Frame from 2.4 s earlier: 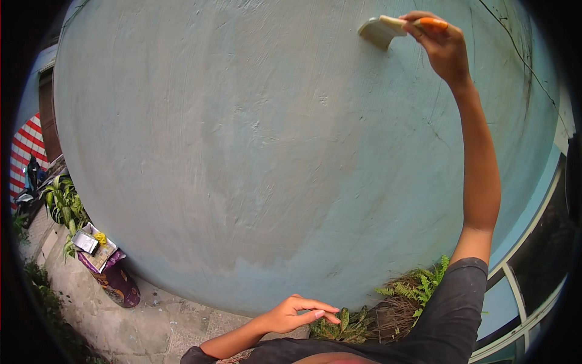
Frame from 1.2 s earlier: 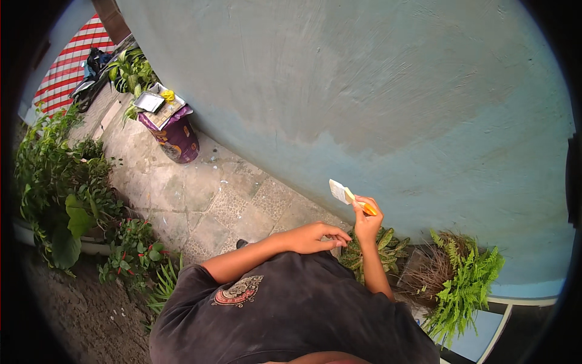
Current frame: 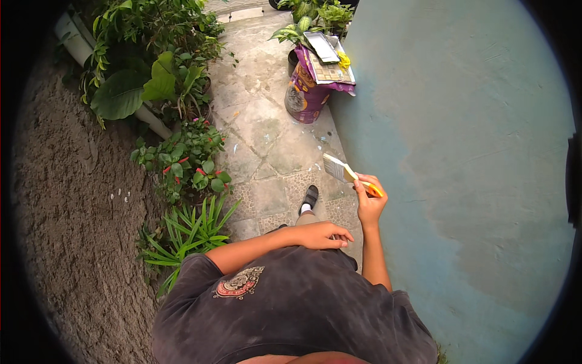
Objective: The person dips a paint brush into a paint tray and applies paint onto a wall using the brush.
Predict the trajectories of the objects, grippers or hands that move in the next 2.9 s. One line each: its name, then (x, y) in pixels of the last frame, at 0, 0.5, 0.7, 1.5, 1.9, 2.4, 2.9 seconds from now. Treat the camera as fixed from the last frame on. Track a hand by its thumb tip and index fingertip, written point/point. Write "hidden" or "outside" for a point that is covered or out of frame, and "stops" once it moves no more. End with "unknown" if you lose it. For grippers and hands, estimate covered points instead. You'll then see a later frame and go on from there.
paint brush with orange-tipped handle: (350, 175) (344, 109) (344, 85) (317, 57) (328, 55) (352, 46) (367, 63)
left hand: (345, 244)/(351, 242) (353, 167)/(357, 166) (356, 141)/(360, 142) (311, 97)/(318, 100) (312, 87)/(319, 90) (334, 68)/(341, 74) (343, 71)/(347, 79)
right hand: (356, 181)/(359, 178) (352, 113)/(353, 111) (352, 88)/(352, 86) (323, 60)/(325, 59) (333, 57)/(334, 57) (356, 49)/(358, 48) (371, 65)/(373, 66)

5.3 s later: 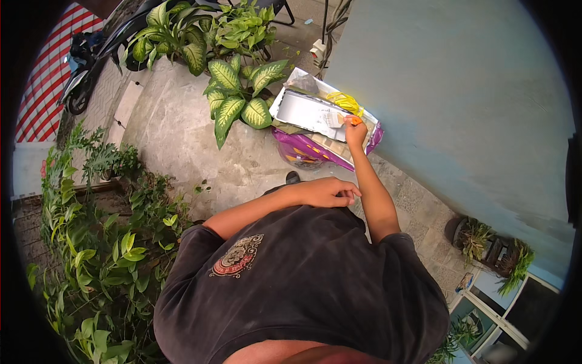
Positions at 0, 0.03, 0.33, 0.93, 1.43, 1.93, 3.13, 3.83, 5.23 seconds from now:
paint brush with orange-tipped handle: (344, 119) (343, 119) (370, 138) (429, 220) (431, 265) (436, 272) (461, 295) (477, 286) (550, 244)
left hand: (350, 202)/(357, 196) (350, 203)/(357, 197) (360, 223)/(366, 219) (395, 265)/(398, 262) (404, 290)/(403, 288) (422, 289)/(418, 289) (447, 299)/(442, 299) (465, 287)/(461, 286) (486, 261)/(485, 259)
right hand: (342, 119)/(343, 117) (345, 118)/(347, 117) (382, 144)/(382, 142) (434, 231)/(434, 228) (431, 275)/(430, 273) (434, 282)/(432, 282) (458, 303)/(457, 302) (475, 294)/(474, 293) (548, 252)/(549, 250)

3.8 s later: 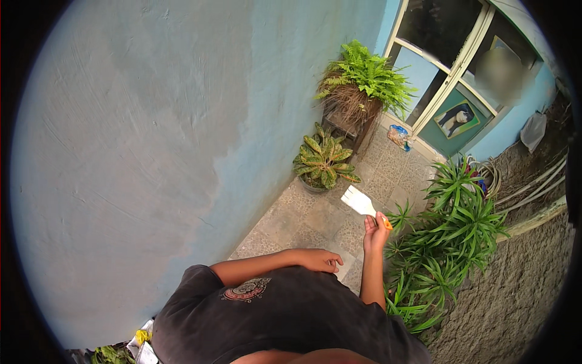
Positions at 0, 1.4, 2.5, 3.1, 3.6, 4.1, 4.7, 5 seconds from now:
paint brush with orange-tipped handle: (366, 207) (302, 24) outside outside outside outside (272, 3) outside
left hand: (336, 271)/(339, 266) (333, 180)/(334, 175) (317, 180)/(322, 176) (322, 157)/(324, 154) (332, 148)/(332, 146) (336, 147)/(333, 145) (336, 150)/(334, 149) (340, 150)/(337, 149)
right hand: (379, 214)/(379, 213) (321, 23)/(318, 20) outside outside unknown

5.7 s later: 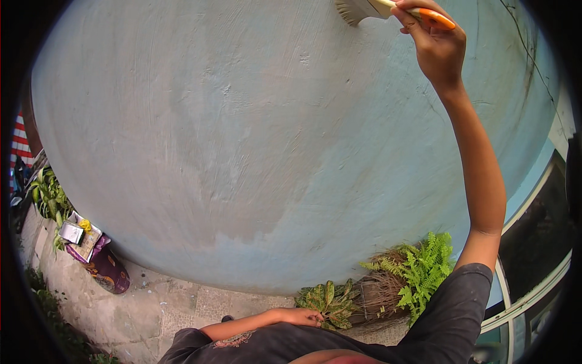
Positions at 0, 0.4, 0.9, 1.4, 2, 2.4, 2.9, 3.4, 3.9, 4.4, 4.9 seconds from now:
paint brush with orange-tipped handle: (382, 7) (376, 29) (376, 30) (376, 31) hidden hidden hidden hidden (384, 107) (388, 117) (405, 106)
left hand: (320, 326)/(323, 321) (314, 322)/(317, 317) (310, 321)/(313, 317) (308, 317)/(314, 314) (312, 313)/(317, 311) (312, 314)/(317, 311) (312, 317)/(317, 316) (304, 316)/(308, 313) (284, 325)/(294, 325) (284, 311)/(290, 310) (297, 286)/(304, 282)
right hand: (398, 10)/(399, 9) (382, 45)/(383, 41) outside (388, 34)/(388, 31) unknown

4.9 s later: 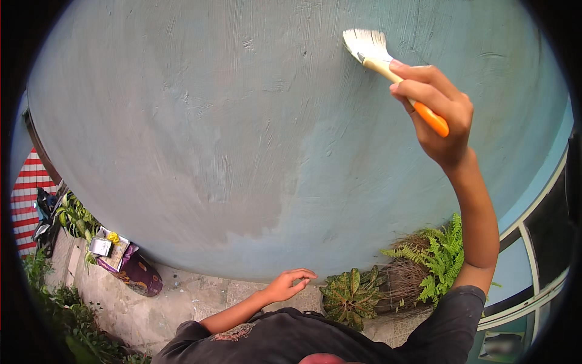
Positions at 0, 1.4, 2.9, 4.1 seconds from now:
paint brush with orange-tipped handle: (384, 68) (257, 290) (173, 300) (147, 287)
left hand: (307, 281)/(315, 277) (255, 324)/(258, 309) (192, 309)/(173, 291) (162, 302)/(152, 287)
right hand: (399, 93)/(397, 91) (264, 297)/(263, 292) (181, 300)/(176, 297) (153, 288)/(149, 285)

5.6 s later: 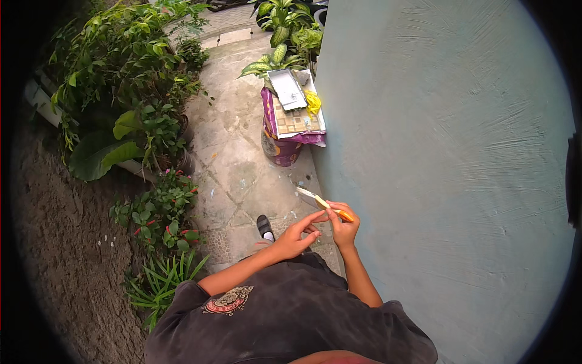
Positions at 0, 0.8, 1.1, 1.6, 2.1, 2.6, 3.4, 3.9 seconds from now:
paint brush with orange-tipped handle: (323, 203) (292, 149) (289, 122) (290, 108) (277, 87) (294, 89) (294, 91) (293, 102)
left hand: (317, 234)/(322, 210) (138, 104)/(222, 46) (181, 44)/(263, 8) (217, 9)/(253, 9) (245, 19)/(251, 23) (261, 104)/(268, 109) (249, 105)/(256, 109) (249, 105)/(257, 108)
right hand: (329, 210)/(330, 206) (296, 155)/(298, 151) (291, 126)/(292, 121) (293, 113)/(296, 109) (285, 98)/(288, 96) (294, 91)/(297, 91) (293, 88)/(296, 89) (293, 100)/(295, 100)

